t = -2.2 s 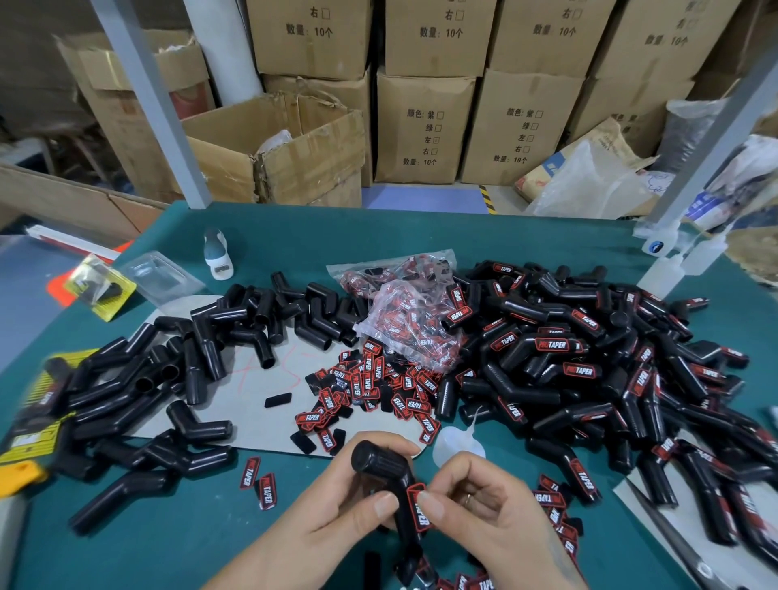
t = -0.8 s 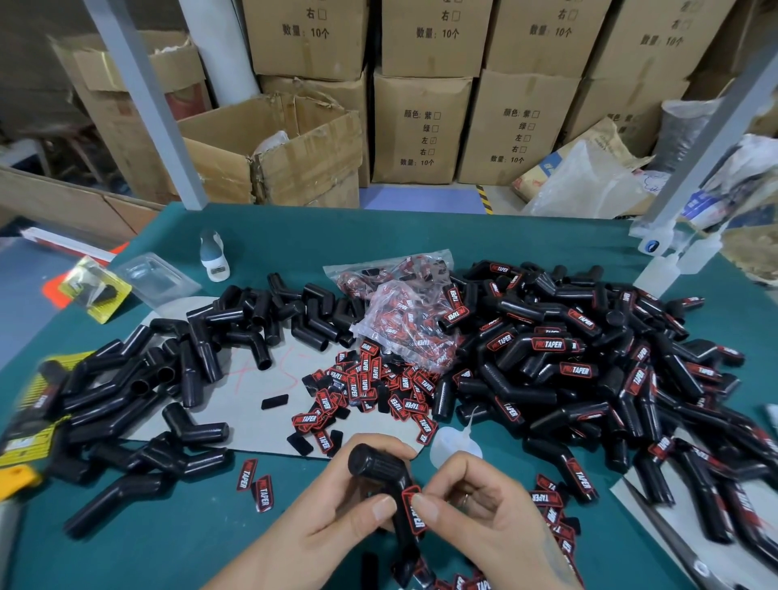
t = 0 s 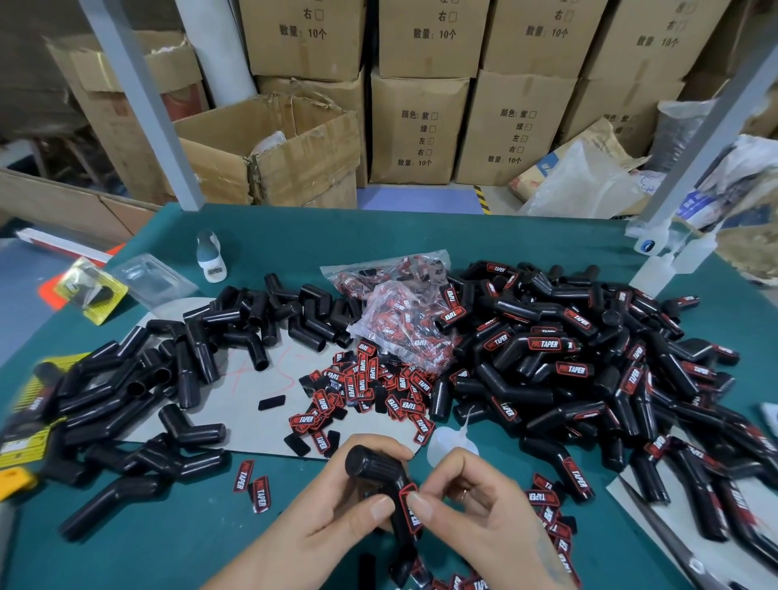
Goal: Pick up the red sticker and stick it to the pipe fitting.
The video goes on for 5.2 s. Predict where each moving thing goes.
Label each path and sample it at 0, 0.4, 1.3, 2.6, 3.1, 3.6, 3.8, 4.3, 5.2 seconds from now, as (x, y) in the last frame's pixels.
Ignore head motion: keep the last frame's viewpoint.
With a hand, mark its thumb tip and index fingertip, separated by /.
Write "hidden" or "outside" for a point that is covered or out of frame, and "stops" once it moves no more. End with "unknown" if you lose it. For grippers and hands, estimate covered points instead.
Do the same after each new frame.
black angled pipe fitting: (390, 480) (355, 434) (334, 421) (362, 441) (369, 449) (375, 457) (374, 457) (374, 457) (376, 463)
red TAPER sticker: (411, 510) (383, 447) (358, 421) (388, 441) (392, 451) (400, 459) (400, 459) (399, 460) (402, 471)
left hand: (393, 494)/(405, 453) (358, 451)/(359, 413) (337, 434)/(329, 405) (372, 453)/(364, 422) (374, 456)/(372, 434) (386, 466)/(376, 447) (382, 466)/(375, 447) (380, 468)/(378, 450) (390, 479)/(379, 447)
right hand: (407, 516)/(420, 508) (440, 483)/(439, 470) (414, 512)/(447, 493) (404, 456)/(397, 458) (388, 485)/(391, 464) (401, 481)/(402, 480) (402, 481)/(400, 478) (399, 482)/(399, 473) (383, 481)/(389, 469)

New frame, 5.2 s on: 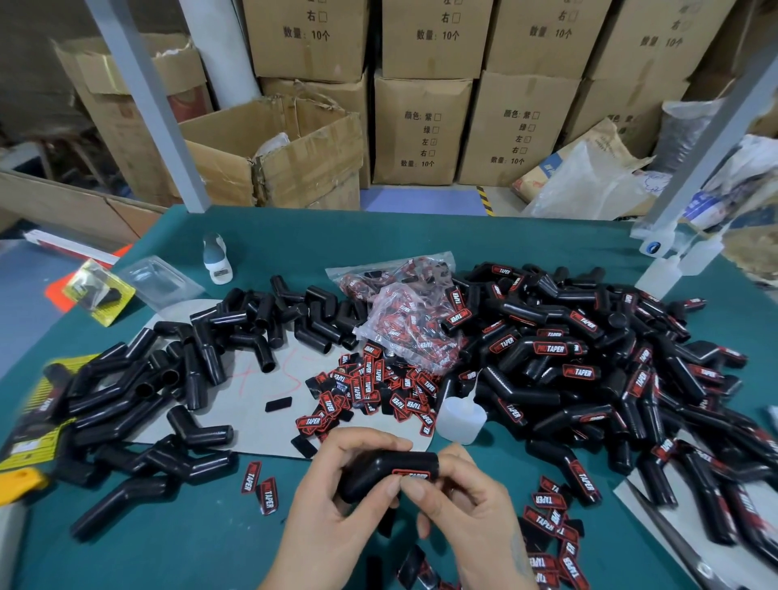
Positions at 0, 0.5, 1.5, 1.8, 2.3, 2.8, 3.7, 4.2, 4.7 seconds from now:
left hand: (399, 482)/(388, 450) (392, 479)/(385, 471) (394, 482)/(410, 488) (390, 481)/(405, 490) (397, 476)/(412, 476) (398, 480)/(414, 479) (397, 477)/(407, 467) stops
right hand: (392, 484)/(398, 472) (406, 500)/(397, 477) (433, 475)/(437, 477) (539, 437)/(500, 459) (429, 484)/(439, 448) (436, 471)/(442, 445) (431, 468)/(428, 471) (418, 488)/(415, 470) (418, 487)/(415, 469)

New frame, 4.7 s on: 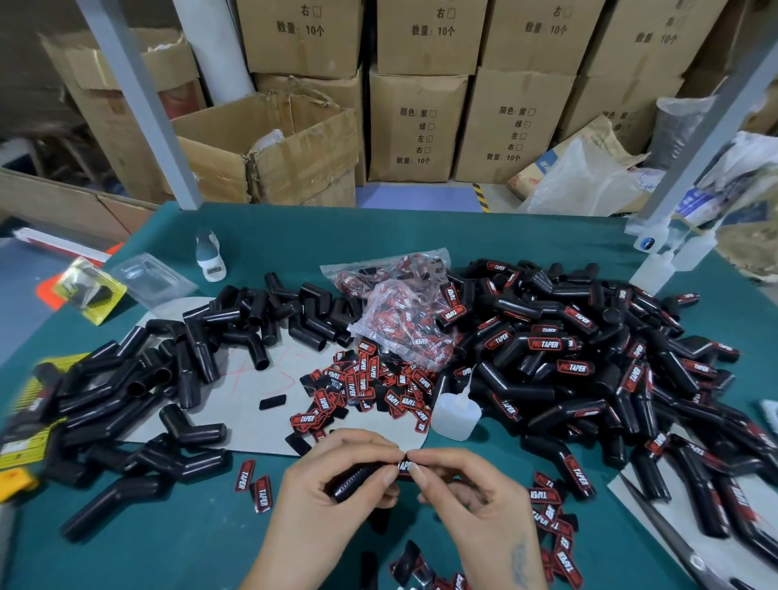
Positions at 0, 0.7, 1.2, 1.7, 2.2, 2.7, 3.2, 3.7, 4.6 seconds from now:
black angled pipe fitting: (374, 470) (376, 474) (379, 478) (376, 484) stops
red TAPER sticker: (404, 467) (405, 470) (405, 476) (402, 480) (402, 484) (400, 480) (403, 483) (396, 484) (404, 478)
left hand: (390, 476)/(399, 460) (391, 474)/(404, 461) (393, 475)/(413, 460) (395, 476)/(419, 461) (389, 483)/(416, 461) (393, 478)/(414, 456) (392, 487)/(417, 464) (380, 490)/(415, 463) (387, 488)/(422, 454)
right hand: (412, 484)/(409, 465) (411, 481)/(409, 433) (415, 476)/(407, 424) (413, 478)/(409, 415) (412, 478)/(409, 416) (421, 471)/(410, 413) (404, 489)/(408, 422) (408, 482)/(407, 416) (411, 494)/(408, 421)

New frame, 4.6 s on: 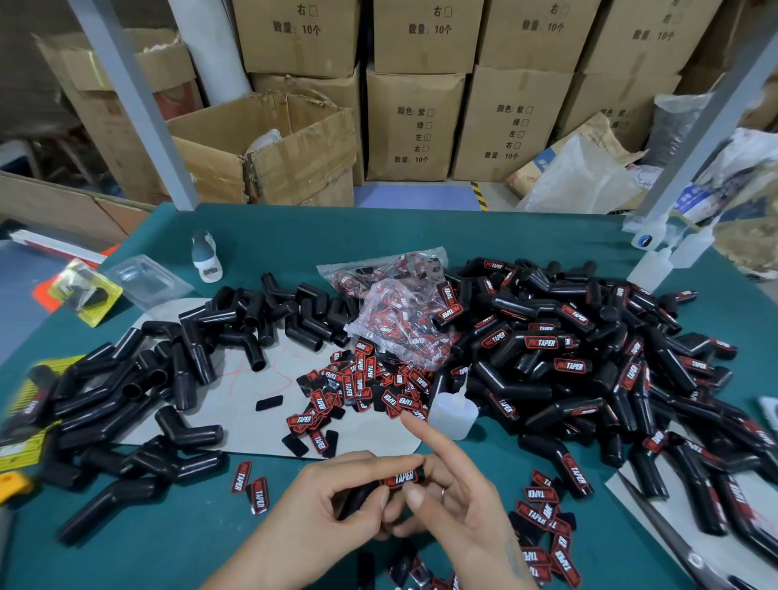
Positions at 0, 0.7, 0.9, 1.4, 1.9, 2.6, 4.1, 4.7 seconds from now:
left hand: (383, 488)/(418, 454) (386, 488)/(418, 452) (380, 487)/(417, 455) (387, 487)/(419, 453) (381, 486)/(418, 458) (378, 484)/(415, 454) (389, 479)/(412, 455) (400, 503)/(403, 435)
right hand: (407, 495)/(404, 421) (407, 496)/(404, 421) (410, 487)/(404, 418) (408, 492)/(405, 418) (400, 494)/(410, 415) (407, 483)/(416, 408) (409, 491)/(402, 415) (391, 495)/(405, 418)

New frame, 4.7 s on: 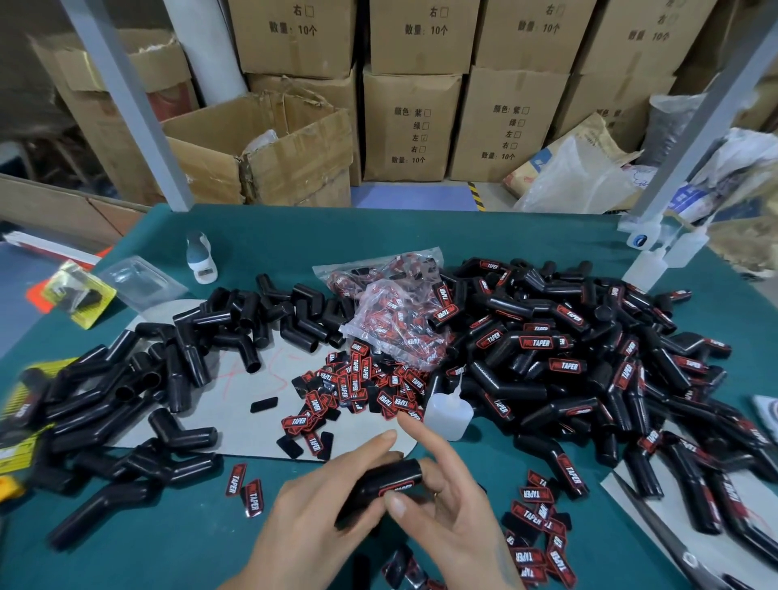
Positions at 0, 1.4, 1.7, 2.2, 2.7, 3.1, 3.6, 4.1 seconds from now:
left hand: (395, 505)/(397, 436) (387, 501)/(409, 455) (382, 503)/(409, 455) (377, 499)/(412, 449) (372, 491)/(412, 446) (369, 491)/(413, 444) (362, 492)/(414, 457) (361, 490)/(412, 448)
right hand: (385, 496)/(399, 419) (389, 497)/(401, 417) (383, 502)/(403, 415) (385, 499)/(407, 411) (386, 503)/(402, 417) (385, 500)/(406, 413) (386, 499)/(403, 415) (400, 491)/(405, 418)

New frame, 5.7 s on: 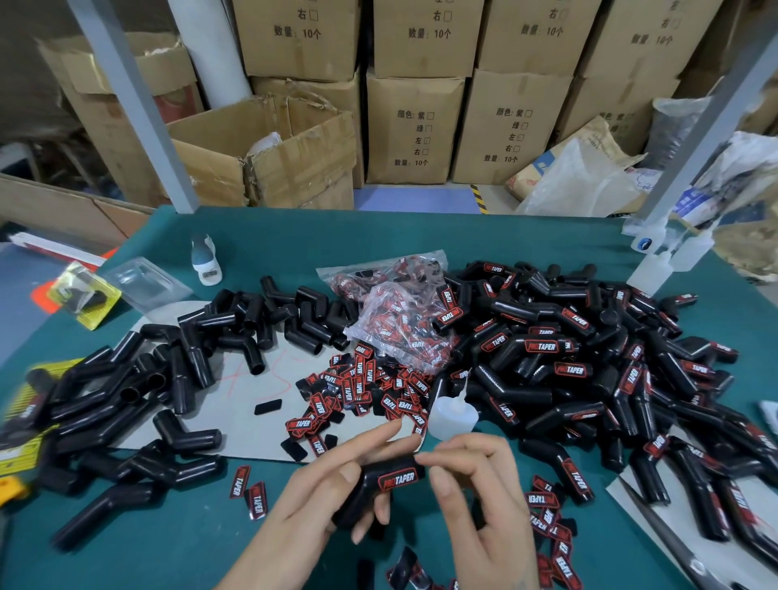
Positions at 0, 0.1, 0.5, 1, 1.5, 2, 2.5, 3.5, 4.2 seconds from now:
black angled pipe fitting: hidden hidden (378, 474) (376, 473) (359, 467) (356, 467) (356, 467) (356, 470) (358, 473)
red TAPER sticker: hidden hidden (407, 483) (406, 487) (389, 465) (386, 461) (387, 460) (391, 467) (393, 470)

